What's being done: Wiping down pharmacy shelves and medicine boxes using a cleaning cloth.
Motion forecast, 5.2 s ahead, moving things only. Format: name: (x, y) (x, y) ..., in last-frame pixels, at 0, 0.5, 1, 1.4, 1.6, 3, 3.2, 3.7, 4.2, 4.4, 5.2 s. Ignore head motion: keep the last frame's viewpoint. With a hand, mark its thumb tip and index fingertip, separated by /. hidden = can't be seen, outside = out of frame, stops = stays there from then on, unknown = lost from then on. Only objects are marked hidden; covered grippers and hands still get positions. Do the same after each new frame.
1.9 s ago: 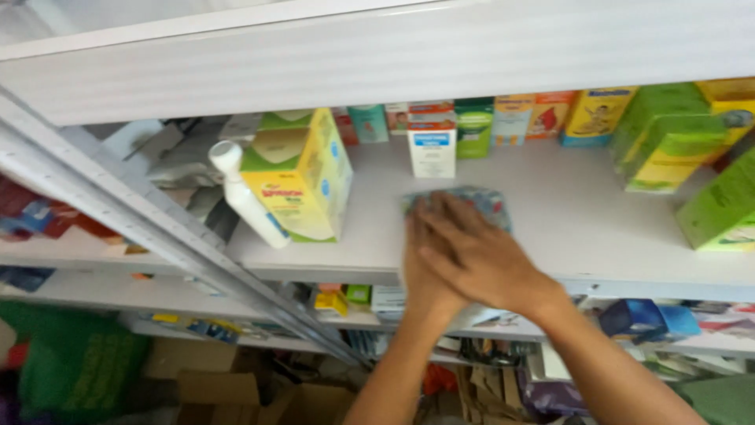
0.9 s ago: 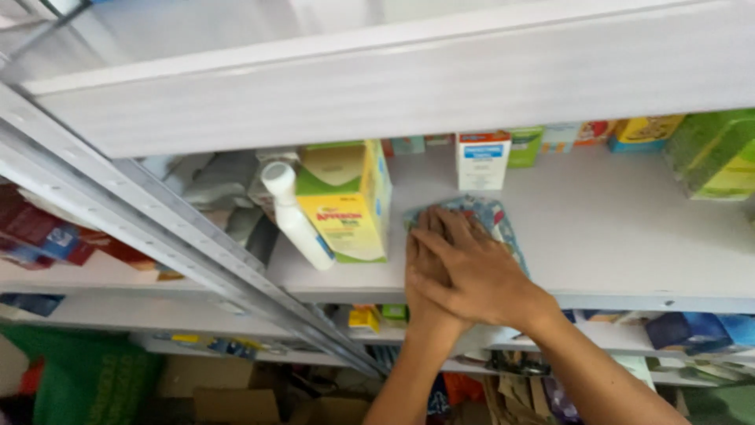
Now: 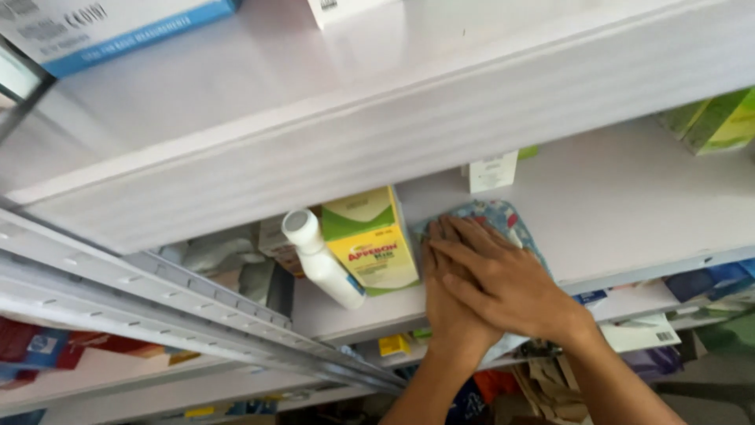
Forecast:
blue patterned cleaning cloth: (486, 264) (486, 271) (507, 250) (657, 228) (690, 230) (606, 259) (676, 260) (647, 266) (536, 279) (573, 269) (648, 250)
left hand: (512, 276)/(474, 219) (512, 263)/(482, 230) (531, 263)/(490, 220) (677, 236)/(632, 186) (707, 232)/(660, 183) (660, 266)/(619, 210) (713, 273)/(671, 213) (656, 268)/(619, 214) (562, 278)/(521, 225) (606, 265)/(568, 214) (666, 246)/(637, 196)
right hand: (449, 278)/(439, 237) (440, 248)/(448, 222) (462, 245)/(464, 214) (637, 228)/(617, 204) (669, 224)/(650, 193) (585, 263)/(559, 227) (659, 251)/(631, 217) (595, 270)/(582, 222) (499, 281)/(485, 241) (547, 263)/(526, 229) (603, 248)/(585, 211)

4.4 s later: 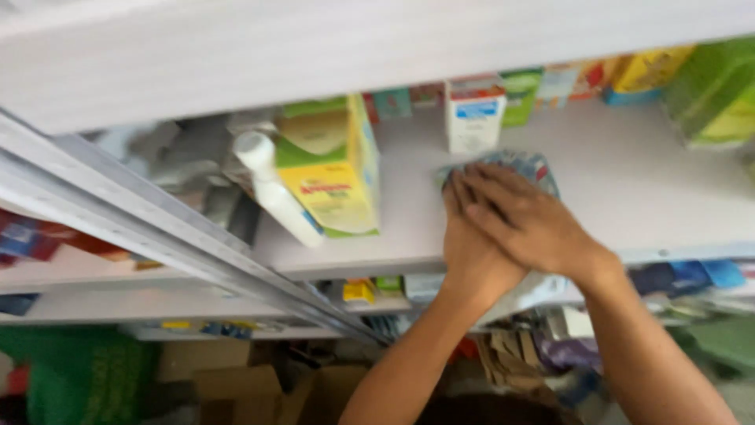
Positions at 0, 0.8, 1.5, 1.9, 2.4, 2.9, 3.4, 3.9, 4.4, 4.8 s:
blue patterned cleaning cloth: (505, 224) (582, 215) (459, 220) (577, 196) (574, 217) (462, 229) (553, 217) (577, 220) (486, 234) (491, 246)
small white paracetamol box with blue label: (475, 122) (475, 122) (475, 122) (475, 122) (475, 122) (475, 122) (480, 112) (459, 130) (458, 114) (458, 112)
left hand: (539, 226)/(513, 171) (602, 214)/(585, 160) (490, 226)/(462, 169) (609, 210)/(588, 150) (591, 214)/(573, 146) (479, 230)/(457, 165) (571, 211)/(555, 148) (608, 216)/(575, 145) (493, 221)/(476, 154) (482, 197)/(429, 129)
right hand: (475, 212)/(470, 180) (533, 205)/(533, 170) (425, 216)/(420, 179) (555, 201)/(531, 182) (528, 192)/(517, 165) (410, 207)/(416, 170) (529, 166)/(515, 148) (538, 187)/(539, 156) (453, 183)/(487, 131) (465, 171)/(491, 128)

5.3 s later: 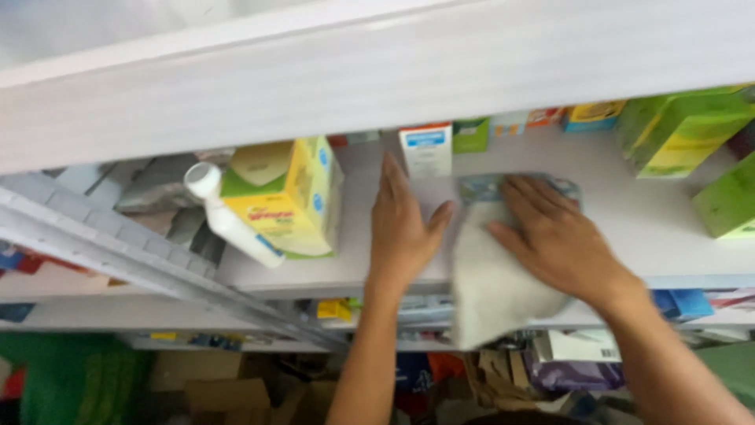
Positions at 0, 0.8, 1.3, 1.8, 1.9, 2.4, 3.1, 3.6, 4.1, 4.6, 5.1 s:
blue patterned cleaning cloth: (513, 254) (452, 236) (550, 250) (577, 258) (587, 247) (581, 262) (483, 74) (112, 131) (63, 145) (64, 127) (209, 111)
left hand: (453, 207)/(387, 159) (478, 250)/(439, 215) (573, 223)/(542, 180) (522, 240)/(500, 197) (525, 242)/(501, 199) (563, 298)/(556, 226) (438, 237)/(355, 107) (82, 239)/outside (31, 262)/outside outside (211, 295)/(114, 201)
right hand: (494, 227)/(508, 186) (438, 249)/(430, 204) (533, 220)/(533, 168) (520, 250)/(522, 201) (546, 245)/(545, 198) (635, 247)/(629, 213) (354, 112)/outside (11, 161)/outside (18, 204)/outside outside (165, 182)/(61, 82)

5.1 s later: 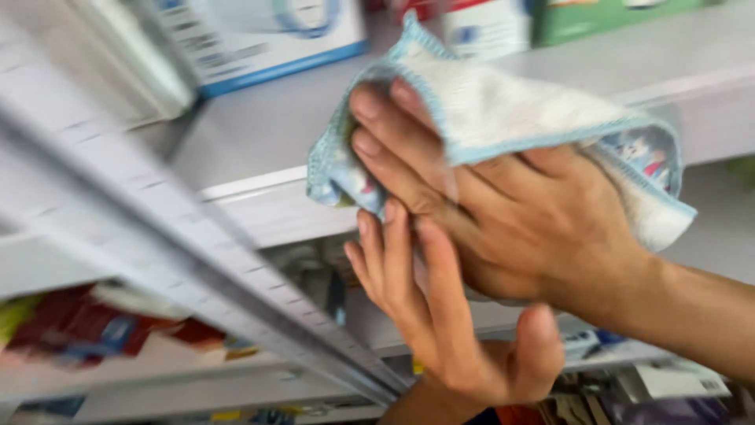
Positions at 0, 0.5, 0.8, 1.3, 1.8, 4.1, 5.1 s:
blue patterned cleaning cloth: (501, 142) outside outside outside outside outside outside
left hand: (529, 304)/(422, 225) outside/(729, 76) outside outside/(749, 66) outside/(743, 69) unknown
right hand: (422, 209)/(371, 127) outside outside outside outside outside outside

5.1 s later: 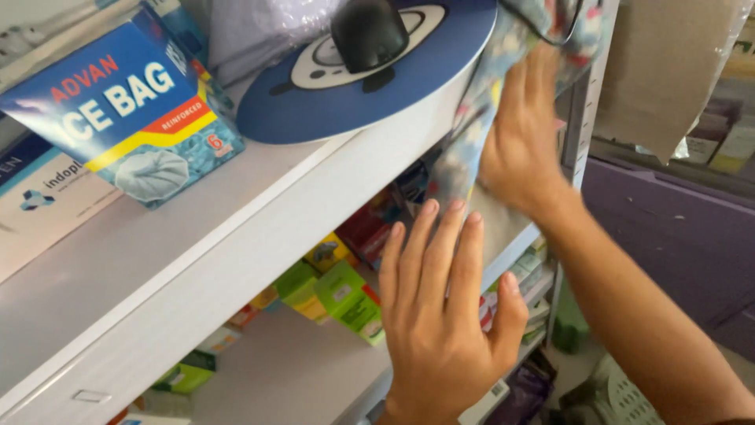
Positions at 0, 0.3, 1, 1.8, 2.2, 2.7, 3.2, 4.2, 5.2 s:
blue patterned cleaning cloth: (501, 112) (485, 127) (404, 356) (303, 402) outside outside outside (256, 424) (260, 403)
left hand: (499, 274)/(468, 217) (503, 329)/(475, 273) outside/(378, 405) outside outside outside outside outside/(227, 406) (278, 410)/(251, 378)
right hand: (492, 106)/(525, 38) (497, 80)/(516, 25) (355, 399)/(357, 378) outside/(264, 399) outside (273, 397)/outside (303, 364)/(276, 371) (265, 414)/(251, 388) (286, 403)/(254, 378)

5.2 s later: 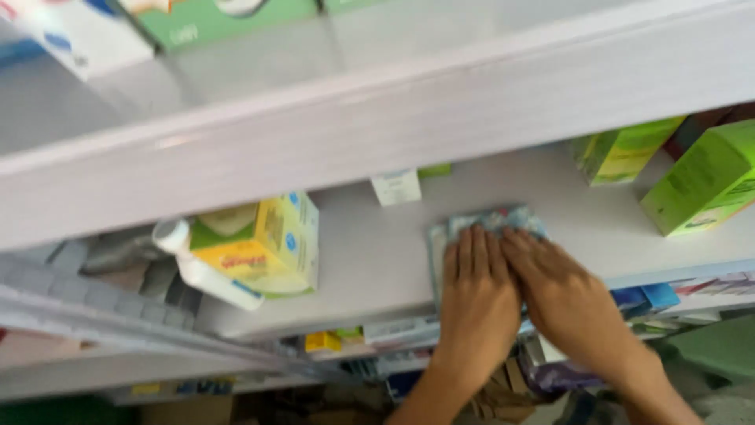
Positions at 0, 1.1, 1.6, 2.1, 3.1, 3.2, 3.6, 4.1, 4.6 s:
blue patterned cleaning cloth: (493, 262) (375, 306) (389, 294) (568, 273) (572, 265) (585, 267) (579, 285) (586, 251) (584, 267)
left hand: (502, 278)/(493, 236) (386, 316)/(362, 276) (387, 290)/(367, 251) (578, 280)/(566, 238) (571, 276)/(569, 240) (594, 272)/(586, 230) (559, 256)/(549, 218) (561, 220)/(552, 185) (561, 225)/(553, 197)
right hand: (527, 277)/(508, 237) (407, 314)/(377, 277) (408, 286)/(381, 250) (604, 291)/(584, 245) (604, 280)/(590, 237) (615, 278)/(603, 235) (577, 260)/(563, 221) (577, 223)/(568, 186) (578, 230)/(568, 194)

